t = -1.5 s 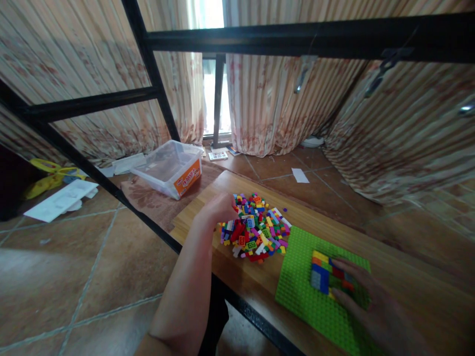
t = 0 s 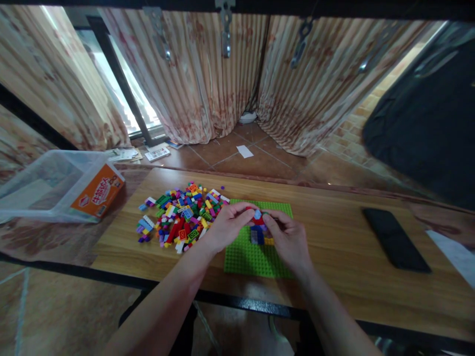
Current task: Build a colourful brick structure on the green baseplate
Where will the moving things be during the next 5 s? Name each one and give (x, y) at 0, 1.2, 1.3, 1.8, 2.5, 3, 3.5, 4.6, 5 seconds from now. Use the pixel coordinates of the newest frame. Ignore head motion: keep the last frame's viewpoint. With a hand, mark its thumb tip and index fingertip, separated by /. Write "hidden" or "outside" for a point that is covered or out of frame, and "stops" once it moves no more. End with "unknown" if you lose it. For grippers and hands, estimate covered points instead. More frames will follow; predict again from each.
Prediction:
red, white and light blue brick cluster: (258, 217) (256, 218) (255, 219) (267, 220) (271, 225) (267, 228) (264, 227) stops
left hand: (258, 212)/(262, 213) (265, 222)/(258, 226) (266, 223)/(258, 229) (267, 218)/(262, 226) (251, 206)/(260, 217) (255, 214)/(260, 220) (245, 205)/(250, 214) (254, 208)/(249, 217) (251, 212)/(251, 220)
right hand: (264, 216)/(259, 213) (266, 212)/(259, 215) (264, 214)/(258, 218) (282, 205)/(267, 216) (272, 207)/(261, 216) (248, 225)/(252, 228) (264, 220)/(259, 221) (254, 224)/(252, 216) (253, 218)/(253, 225)

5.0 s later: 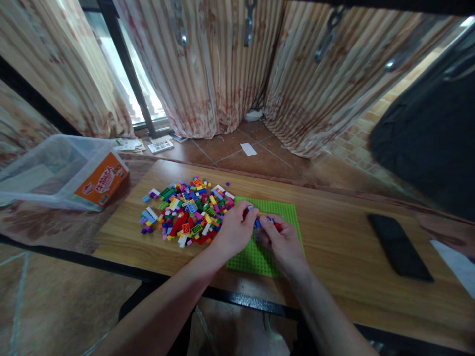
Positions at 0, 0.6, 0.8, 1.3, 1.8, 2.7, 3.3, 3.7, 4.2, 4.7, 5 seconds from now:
red, white and light blue brick cluster: (269, 223) (269, 225) (269, 226) (233, 201) (224, 208) hidden hidden hidden hidden hidden hidden
dark green brick: hidden hidden hidden hidden hidden hidden hidden (197, 190) (297, 217) (278, 228) (274, 228)
left hand: (257, 210)/(257, 218) (272, 220)/(267, 228) (264, 215)/(262, 225) (216, 202)/(217, 202) (210, 207)/(214, 206) (163, 201)/(168, 198) (161, 201)/(165, 198) (194, 190)/(195, 206) (270, 209)/(267, 227) (260, 218)/(262, 220) (258, 219)/(261, 221)
right hand: (260, 216)/(258, 223) (268, 214)/(267, 223) (268, 215)/(266, 224) (225, 200)/(225, 199) (218, 217)/(214, 200) (234, 209)/(228, 203) (198, 195)/(194, 195) (213, 203)/(211, 191) (301, 224)/(299, 216) (283, 232)/(280, 226) (278, 231)/(275, 225)

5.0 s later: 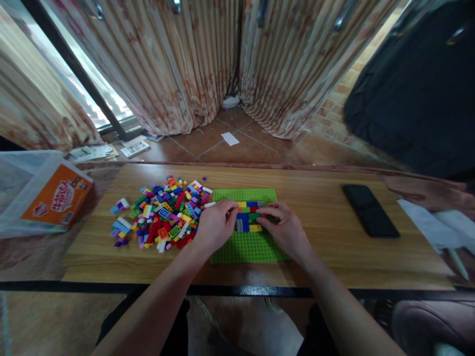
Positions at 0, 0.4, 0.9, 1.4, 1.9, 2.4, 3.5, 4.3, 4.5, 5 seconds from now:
left hand: (236, 211)/(240, 211) (238, 212)/(241, 213) (248, 219)/(251, 213) (249, 219)/(250, 213) (249, 217)/(252, 213) (249, 218)/(250, 212) (253, 227)/(251, 215) (250, 222)/(251, 213) (241, 214)/(245, 205) (222, 201)/(226, 192)
right hand: (258, 218)/(255, 213) (258, 217)/(254, 212) (257, 217)/(255, 212) (257, 217)/(255, 212) (258, 217)/(254, 213) (259, 217)/(255, 212) (260, 213)/(259, 215) (263, 210)/(262, 212) (269, 203)/(268, 206) (236, 227)/(246, 205)

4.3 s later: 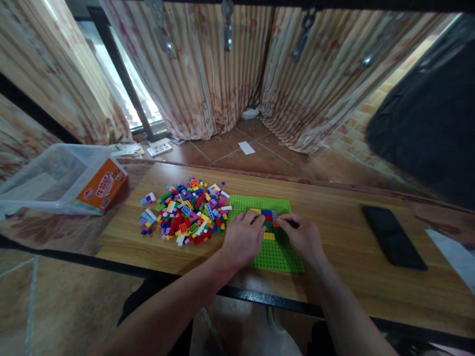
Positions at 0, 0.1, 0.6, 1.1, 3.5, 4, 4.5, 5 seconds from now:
left hand: (265, 228)/(266, 219) (257, 219)/(261, 211) (240, 204)/(245, 197) (203, 185)/(210, 182) (177, 191)/(188, 184) (171, 202)/(186, 194) (176, 199)/(188, 190) (197, 212)/(208, 198)
right hand: (278, 218)/(277, 220) (285, 213)/(284, 215) (250, 231)/(261, 211) unknown

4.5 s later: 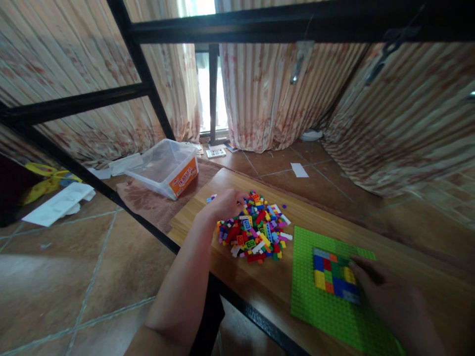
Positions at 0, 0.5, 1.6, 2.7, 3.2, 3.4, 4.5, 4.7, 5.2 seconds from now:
left hand: (241, 207)/(251, 201) (260, 227)/(272, 217) (253, 207)/(266, 196) (250, 203)/(260, 200) (252, 202)/(263, 202) (251, 211)/(266, 205) (257, 209)/(259, 209) (258, 207)/(260, 207) (260, 216)/(258, 219)

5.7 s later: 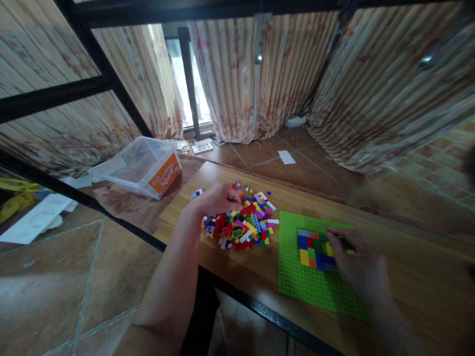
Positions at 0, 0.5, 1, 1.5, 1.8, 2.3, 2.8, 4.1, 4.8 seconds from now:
small blue brick: hidden hidden hidden hidden hidden (280, 212) (324, 241) (331, 251) (326, 247)
left hand: (239, 208)/(239, 212) (219, 178)/(222, 181) (200, 201)/(207, 198) (211, 209)/(210, 201) (205, 204)/(209, 202) (283, 222)/(284, 216) (329, 251)/(324, 246) (320, 244)/(314, 248) (316, 244)/(314, 248)
right hand: (331, 236)/(326, 232) (298, 243)/(293, 238) (295, 246)/(292, 239) (295, 246)/(292, 239) (295, 244)/(292, 238) (372, 227)/(371, 222) (316, 252)/(315, 235) (331, 243)/(329, 242) (328, 241)/(321, 239)

